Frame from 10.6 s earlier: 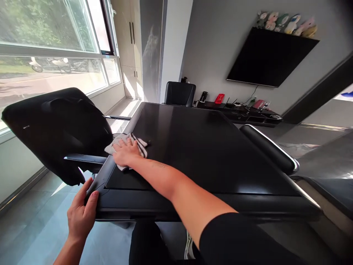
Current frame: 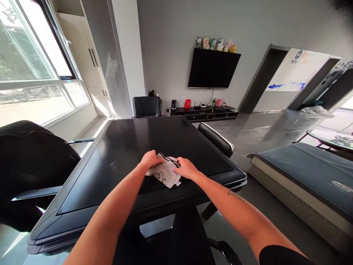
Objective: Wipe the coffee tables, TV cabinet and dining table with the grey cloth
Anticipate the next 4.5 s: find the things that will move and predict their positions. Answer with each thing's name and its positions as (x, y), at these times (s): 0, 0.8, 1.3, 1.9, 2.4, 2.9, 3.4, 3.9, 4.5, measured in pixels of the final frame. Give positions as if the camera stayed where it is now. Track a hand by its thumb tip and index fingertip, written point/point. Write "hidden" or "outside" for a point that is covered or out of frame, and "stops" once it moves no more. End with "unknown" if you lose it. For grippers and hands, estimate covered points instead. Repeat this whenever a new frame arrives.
grey cloth: (165, 171) (156, 188) (157, 184) (160, 183) (157, 181) (161, 170) (152, 128) (159, 185) (156, 155)
left hand: (161, 160)/(157, 156) (127, 217)/(143, 212) (146, 200)/(146, 202) (154, 181)/(155, 182) (137, 198)/(140, 204) (124, 112)/(117, 121) (131, 136)/(130, 136) (138, 215)/(148, 217) (130, 147)/(139, 141)
right hand: (174, 168)/(176, 162) (174, 201)/(175, 207) (175, 204)/(171, 209) (167, 204)/(157, 206) (166, 184)/(162, 187) (171, 124)/(173, 127) (170, 130)/(172, 128) (187, 199)/(177, 199) (175, 137)/(170, 124)

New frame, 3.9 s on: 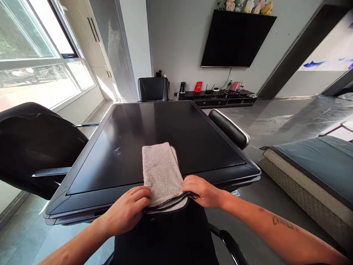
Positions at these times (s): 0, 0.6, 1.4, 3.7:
grey cloth: (163, 177) (160, 147) (151, 145) (164, 152)
left hand: (140, 205)/(150, 208) (128, 137)/(139, 129) unknown
right hand: (192, 192)/(181, 193) (184, 126)/(178, 110) (182, 118)/(175, 108) (189, 167)/(186, 169)

